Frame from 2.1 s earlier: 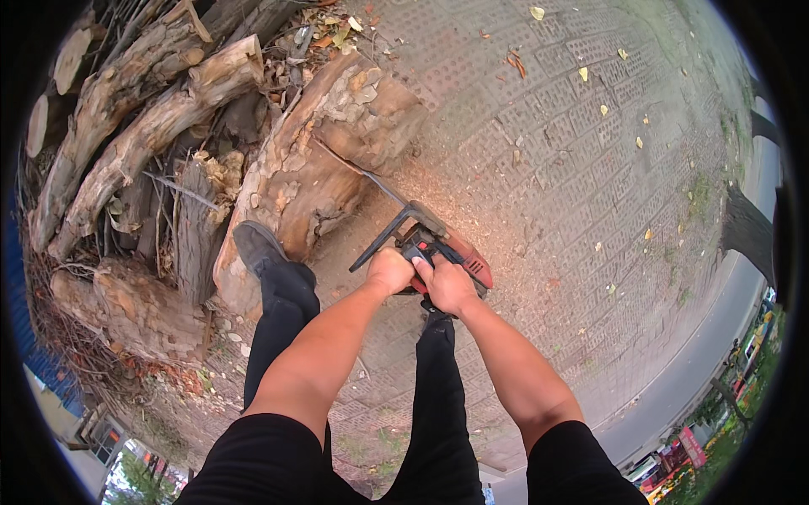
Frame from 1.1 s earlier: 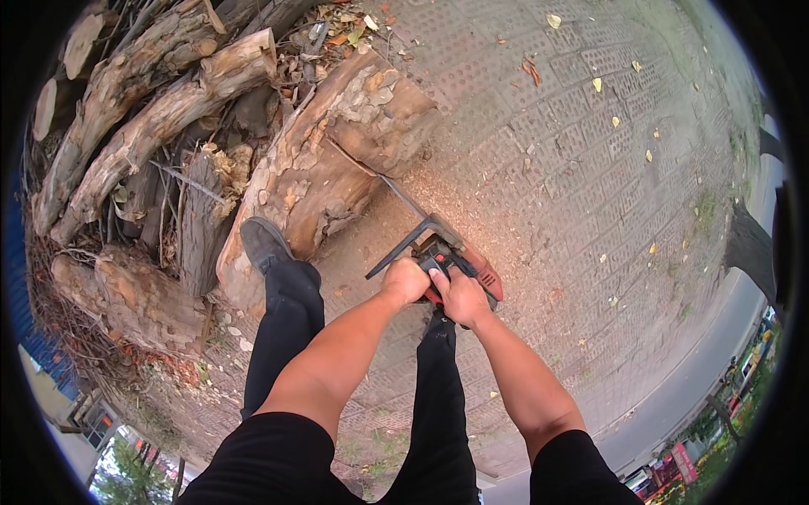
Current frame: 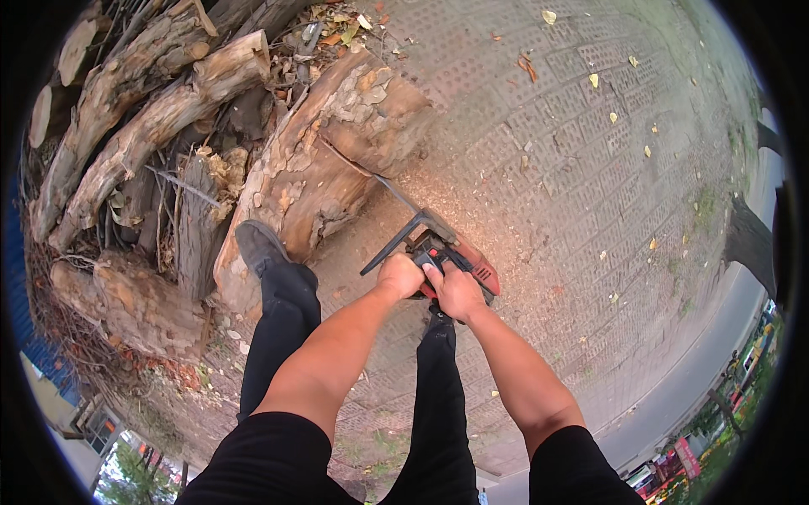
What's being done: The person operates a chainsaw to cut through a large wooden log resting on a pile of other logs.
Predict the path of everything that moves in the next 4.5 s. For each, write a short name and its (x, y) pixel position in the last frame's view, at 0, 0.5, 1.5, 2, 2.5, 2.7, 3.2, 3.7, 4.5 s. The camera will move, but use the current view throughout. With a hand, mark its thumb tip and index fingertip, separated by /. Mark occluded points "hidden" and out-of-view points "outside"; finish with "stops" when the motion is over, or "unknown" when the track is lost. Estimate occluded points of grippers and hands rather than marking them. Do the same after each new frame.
red and black chainsaw: (437, 249) (438, 243) (440, 252) (442, 247) (512, 331) (528, 354) (522, 379) (475, 382) (395, 379)
left hand: (421, 267)/(411, 268) (421, 263)/(411, 265) (425, 268)/(414, 269) (428, 265)/(418, 265) (495, 350)/(480, 345) (515, 372)/(500, 361) (514, 401)/(498, 386) (470, 409)/(459, 400) (385, 400)/(379, 390)
right hand: (426, 266)/(442, 273) (427, 262)/(442, 268) (431, 268)/(446, 275) (435, 261)/(448, 271) (500, 360)/(508, 348) (517, 385)/(525, 369) (523, 417)/(526, 407) (472, 419)/(479, 415) (384, 408)/(396, 410)

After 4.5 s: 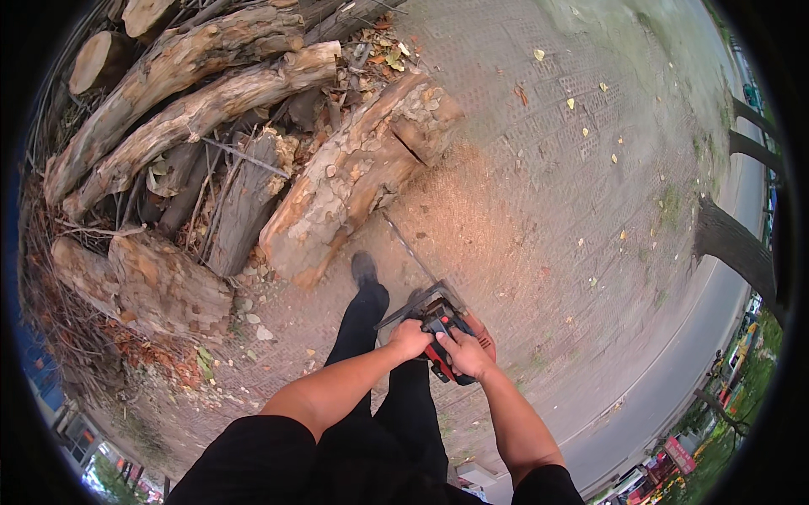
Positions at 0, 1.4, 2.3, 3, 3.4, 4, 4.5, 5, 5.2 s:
red and black chainsaw: (442, 316) (421, 286) (415, 269) (415, 267) (414, 263) (417, 270) (419, 270) (421, 268) (418, 261)
left hand: (434, 337)/(424, 335) (409, 301)/(401, 303) (398, 284)/(393, 287) (393, 281)/(394, 284) (392, 276)/(394, 278) (397, 285)/(395, 285) (403, 288)/(402, 288) (406, 286)/(405, 285) (403, 282)/(401, 281)
right hand: (441, 334)/(444, 343) (415, 293)/(425, 306) (405, 277)/(416, 290) (406, 276)/(416, 286) (405, 273)/(411, 283) (416, 298)/(419, 290) (421, 301)/(421, 292) (421, 297)/(425, 288) (421, 292)/(422, 283)

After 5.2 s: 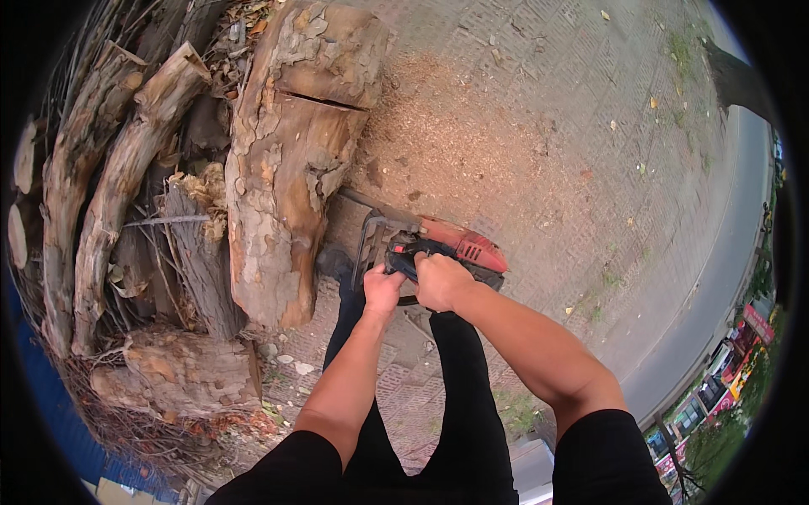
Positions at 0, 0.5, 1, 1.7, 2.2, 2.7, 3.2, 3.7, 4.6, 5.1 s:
red and black chainsaw: (411, 241) (409, 246) (411, 243) (413, 258) (418, 257) (417, 257) (416, 256) (417, 254) (404, 249) (416, 262)
left hand: (405, 275)/(402, 275) (405, 275)/(403, 275) (406, 272)/(405, 270) (405, 285)/(403, 281) (407, 284)/(406, 283) (408, 285)/(407, 281) (406, 283)/(405, 283) (409, 284)/(407, 282) (400, 281)/(399, 277) (412, 292)/(410, 289)
right hand: (429, 286)/(428, 270) (423, 288)/(425, 274) (426, 284)/(428, 269) (424, 300)/(426, 286) (428, 301)/(432, 285) (427, 300)/(432, 285) (426, 300)/(431, 283) (431, 297)/(434, 282) (417, 295)/(423, 279) (428, 312)/(436, 295)

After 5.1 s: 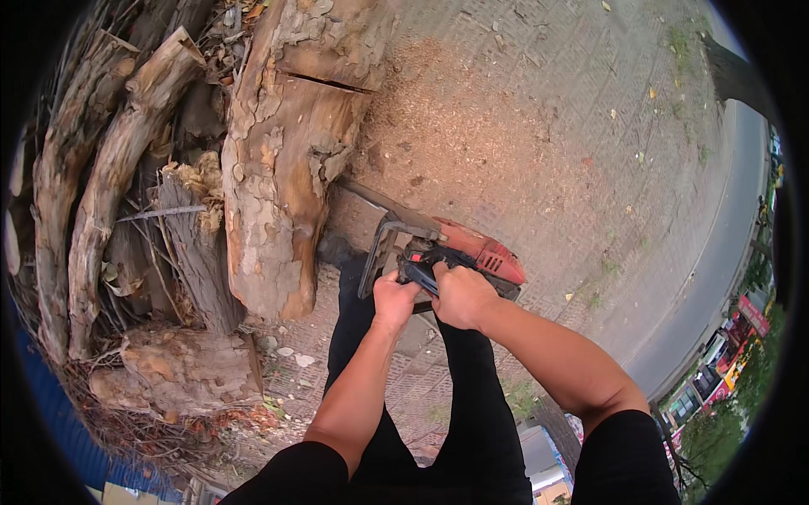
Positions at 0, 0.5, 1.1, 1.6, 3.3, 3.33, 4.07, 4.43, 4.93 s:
red and black chainsaw: (426, 249) (435, 260) (423, 239) (415, 234) (413, 237) (416, 243) (412, 244) (405, 240) (407, 237)
left hand: (421, 280)/(419, 277) (423, 289)/(422, 287) (418, 271)/(418, 270) (413, 266)/(411, 268) (408, 271)/(406, 270) (412, 277)/(410, 275) (410, 276)/(408, 273) (400, 273)/(400, 268) (404, 267)/(402, 266)
right hand: (440, 300)/(447, 282) (444, 309)/(450, 292) (438, 292)/(444, 272) (434, 284)/(438, 269) (428, 288)/(433, 271) (432, 295)/(438, 277) (431, 294)/(434, 280) (423, 285)/(426, 270) (428, 281)/(431, 265)

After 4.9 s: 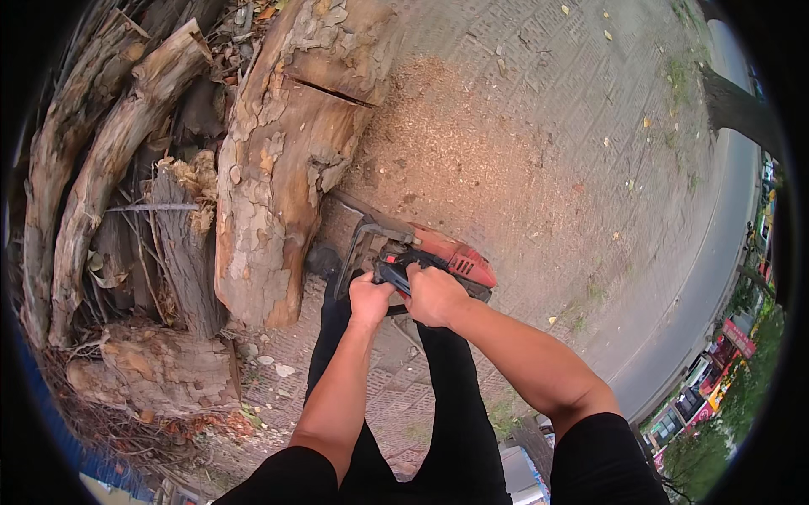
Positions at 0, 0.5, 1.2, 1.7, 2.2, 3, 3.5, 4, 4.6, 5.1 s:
red and black chainsaw: (403, 251) (397, 246) (414, 263) (415, 257) (416, 258) (416, 254) (415, 259) (421, 270) (440, 286) (434, 282)
left hand: (398, 281)/(396, 280) (384, 276)/(383, 275) (403, 296)/(402, 291) (407, 290)/(406, 284) (408, 292)/(408, 289) (412, 289)/(412, 288) (408, 296)/(408, 294) (412, 301)/(410, 302) (428, 318)/(428, 314) (422, 315)/(420, 314)
right hand: (422, 296)/(425, 281) (405, 292)/(410, 277) (421, 316)/(428, 297) (428, 309)/(433, 292) (429, 313)/(436, 293) (433, 310)/(439, 291) (430, 315)/(438, 297) (434, 320)/(441, 301) (449, 336)/(458, 317) (443, 334)/(451, 315)

